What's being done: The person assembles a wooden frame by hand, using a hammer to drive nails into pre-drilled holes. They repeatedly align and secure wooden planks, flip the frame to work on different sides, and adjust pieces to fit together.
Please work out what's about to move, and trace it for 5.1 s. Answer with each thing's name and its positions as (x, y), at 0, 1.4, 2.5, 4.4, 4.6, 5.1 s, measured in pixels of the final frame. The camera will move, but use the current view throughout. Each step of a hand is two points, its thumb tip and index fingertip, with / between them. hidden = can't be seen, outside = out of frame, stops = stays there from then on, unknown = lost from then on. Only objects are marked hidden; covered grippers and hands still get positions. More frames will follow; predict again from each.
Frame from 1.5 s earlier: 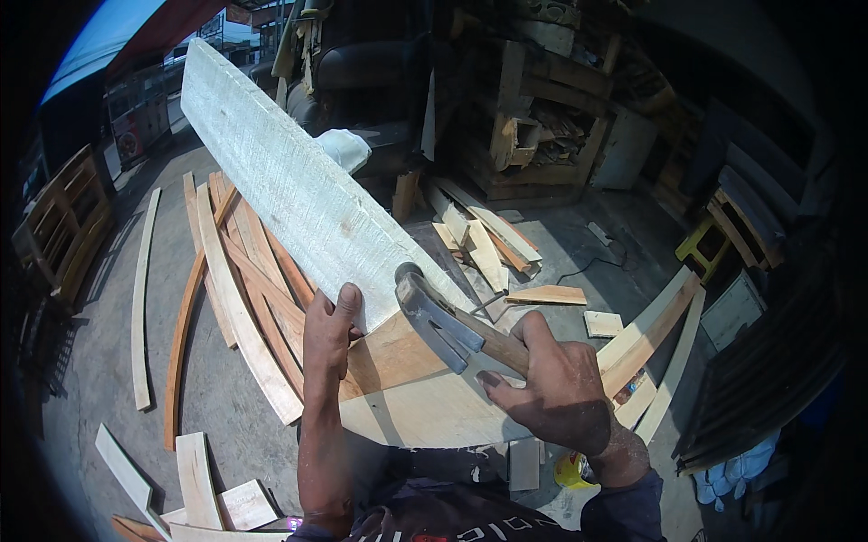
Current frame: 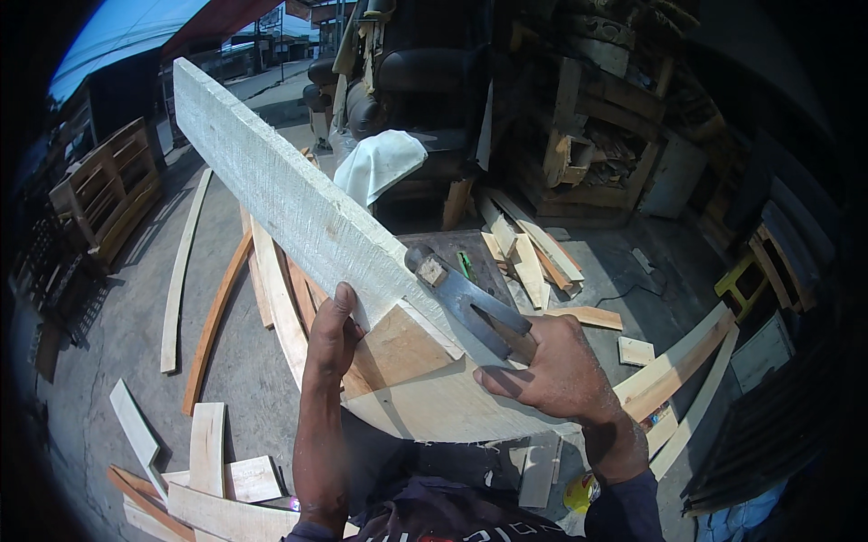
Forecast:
L-shaped wooden frame: (373, 312) (358, 289) (449, 275) (400, 427) (444, 443) (462, 445)
claw hammer: (495, 325) (431, 317) (578, 285) (483, 427) (499, 462) (475, 439)
left hand: (338, 283)/(363, 281) (309, 336)/(291, 303) (428, 261)/(424, 248) (399, 408)/(410, 406) (443, 423)/(450, 426) (465, 426)/(468, 424)
right hand: (481, 378)/(499, 349) (405, 339)/(391, 333) (534, 275)/(555, 268) (469, 445)/(481, 450) (491, 461)/(497, 467) (490, 438)/(497, 433)

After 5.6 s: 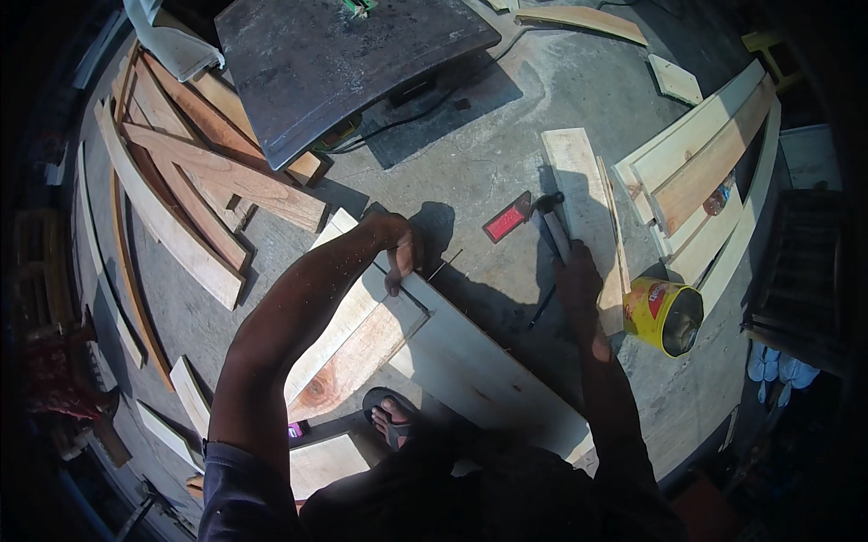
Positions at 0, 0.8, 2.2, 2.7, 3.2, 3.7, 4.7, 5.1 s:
L-shaped wooden frame: (404, 341) (402, 381) (370, 360) (344, 389) (346, 424) (379, 447) (378, 388) (382, 373)
claw hammer: (559, 237) (541, 264) stops
short flat wooden plank: (586, 221) (597, 249) (449, 313) (436, 314) (426, 313) (406, 293) (454, 324) (450, 305)
left hand: (386, 299)/(400, 286) (387, 342)/(406, 317) (354, 312)/(377, 293) (336, 344)/(356, 315) (318, 395)/(346, 352) (345, 416)/(371, 376) (355, 346)/(383, 313) (361, 318)/(392, 294)
right hand: (551, 259)/(570, 250) (603, 257)/(621, 244) (465, 320)/(454, 309) (440, 334)/(436, 308) (457, 344)/(458, 306) (460, 363)/(451, 342) (451, 342)/(452, 324) (468, 329)/(465, 324)

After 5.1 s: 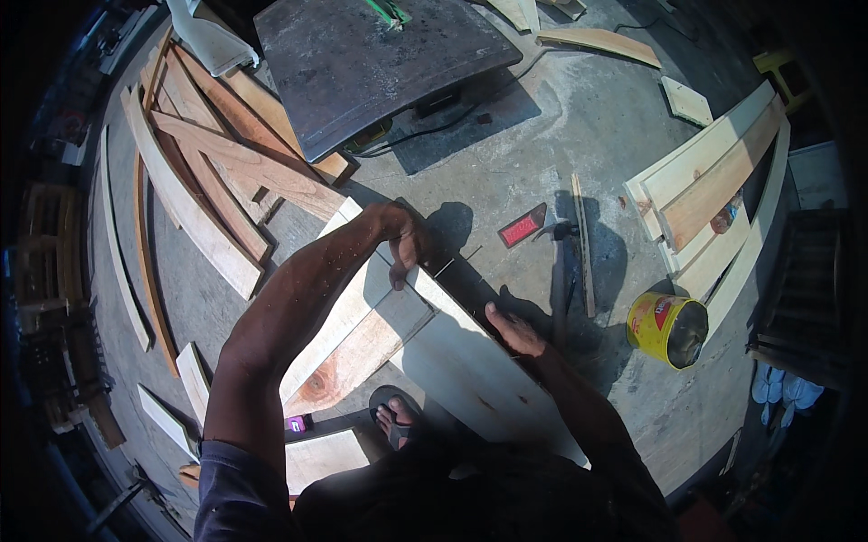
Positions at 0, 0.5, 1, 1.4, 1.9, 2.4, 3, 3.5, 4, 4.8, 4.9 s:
L-shaped wooden frame: (400, 341) (388, 333) (344, 259) (332, 200) (353, 189) (362, 170) (392, 139) (396, 133) (401, 121) stops
claw hammer: (560, 271) (560, 271) (560, 271) (560, 271) (560, 271) (560, 271) (557, 258) (554, 269) (480, 317) (479, 244) (480, 252)
short flat wooden plank: (468, 298) (458, 294) (455, 277) (454, 264) stops
left hand: (388, 286)/(418, 270) (392, 276)/(404, 247) (364, 167)/(355, 169) (355, 145)/(352, 142) (367, 138)/(363, 136) (374, 134)/(370, 128) (388, 129)/(385, 117) (389, 124)/(386, 116) (396, 115)/(392, 108) (401, 108)/(396, 100) (401, 107)/(397, 99)
right hand: (486, 307)/(482, 307) (437, 324)/(454, 298) (414, 265)/(431, 243) (404, 228)/(416, 213) (409, 216)/(421, 205) (419, 195)/(423, 183) (528, 159)/(544, 138) (515, 132)/(526, 123) (450, 103)/(459, 99) (477, 60)/(484, 58) (473, 65)/(476, 64)

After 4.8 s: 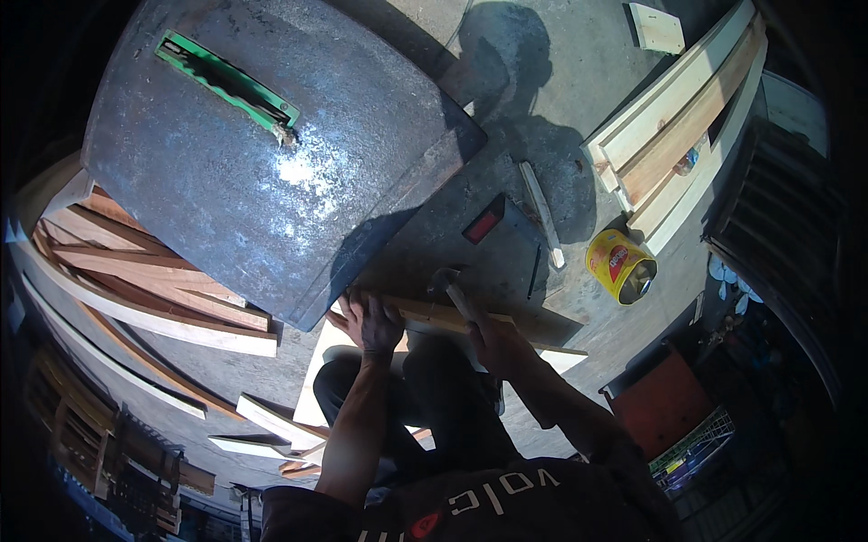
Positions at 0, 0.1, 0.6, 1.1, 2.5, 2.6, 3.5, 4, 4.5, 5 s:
L-shaped wooden frame: (407, 339) (407, 339) (408, 333) (401, 355) (393, 337) (400, 343) (393, 351) (383, 371) (385, 368) (395, 297)
claw hammer: (465, 306) (468, 312) (525, 274) (476, 325) (525, 265) (541, 273) (535, 268) (473, 335) (494, 287) (504, 219)
left hand: (384, 304)/(371, 290) (383, 302)/(371, 289) (383, 296)/(372, 285) (378, 315)/(368, 302) (373, 309)/(362, 300) (374, 308)/(362, 300) (373, 324)/(363, 317) (362, 324)/(354, 319) (364, 329)/(360, 317) (374, 263)/(367, 248)
right hand: (472, 321)/(470, 282) (468, 327)/(462, 291) (504, 295)/(512, 257) (474, 332)/(475, 299) (505, 296)/(506, 279) (501, 302)/(504, 287) (511, 302)/(507, 291) (456, 354)/(460, 335) (468, 321)/(461, 323) (477, 237)/(485, 223)

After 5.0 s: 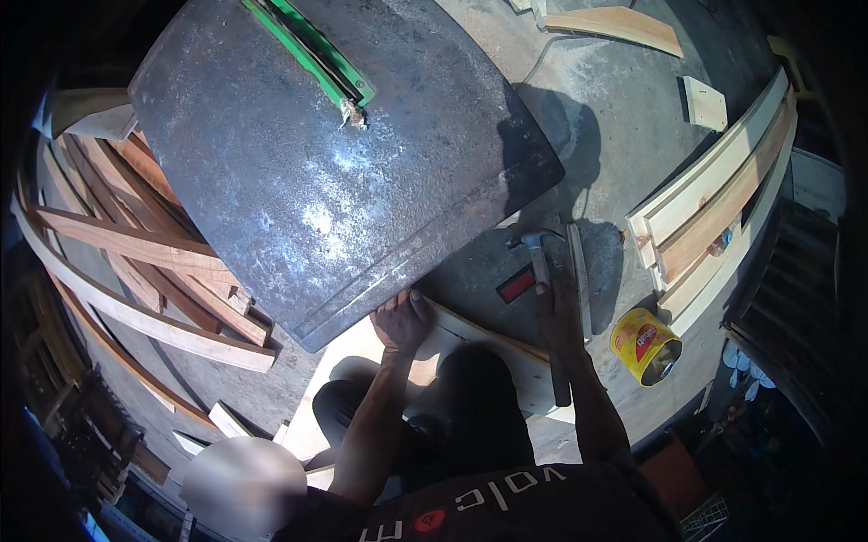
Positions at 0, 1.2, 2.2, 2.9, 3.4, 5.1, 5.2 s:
L-shaped wooden frame: (427, 350) outside outside outside outside outside outside
claw hammer: (547, 291) (601, 468) stops
left hand: (411, 305)/(406, 288) outside/(394, 540) outside outside outside outside outside
right hand: (537, 293)/(545, 281) outside/(558, 525) outside outside (559, 528)/(549, 507) (657, 484)/(659, 476) (660, 471)/(663, 463)

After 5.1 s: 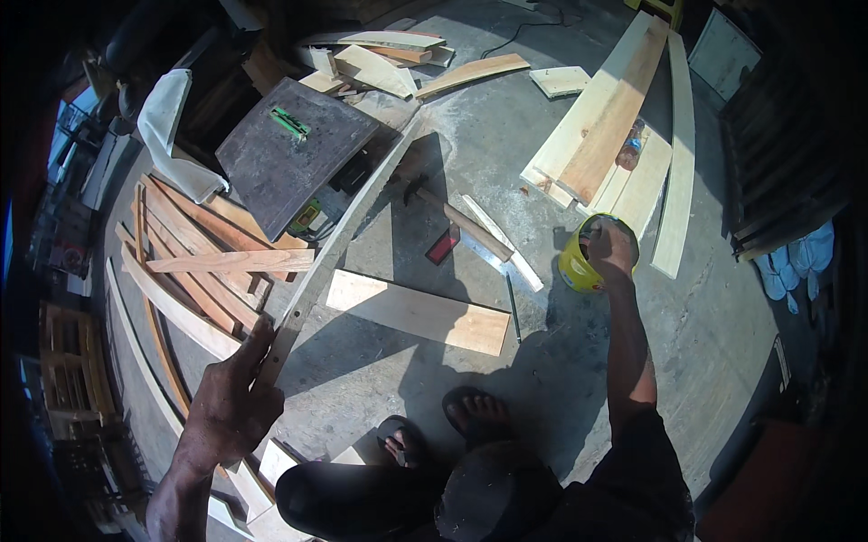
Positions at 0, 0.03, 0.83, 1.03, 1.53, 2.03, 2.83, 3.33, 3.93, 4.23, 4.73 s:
L-shaped wooden frame: (309, 298) (295, 310) (184, 326) (174, 339) (172, 397) (143, 383) (210, 329) (87, 346) (179, 330) (256, 376) (233, 462)
claw hammer: (458, 217) (458, 217) (458, 217) (458, 217) (458, 217) (458, 217) (458, 217) (458, 217) (458, 217) (458, 217) (454, 347)
left hand: (274, 404)/(263, 323) (267, 404)/(254, 319) (167, 385)/(163, 301) (146, 401)/(150, 318) (124, 447)/(128, 399) (80, 385)/(66, 352) (207, 357)/(224, 332) (87, 406)/(94, 391) (207, 390)/(197, 363) (242, 425)/(226, 415) (239, 469)/(232, 452)
right hand: (572, 238)/(571, 232) (587, 243)/(588, 238) (521, 248)/(510, 227) (359, 294)/(343, 262) (251, 358)/(219, 313) (213, 413)/(213, 382) (264, 355)/(273, 343) (176, 385)/(201, 373) (418, 364)/(418, 356) (415, 360)/(446, 352) (425, 378)/(443, 362)

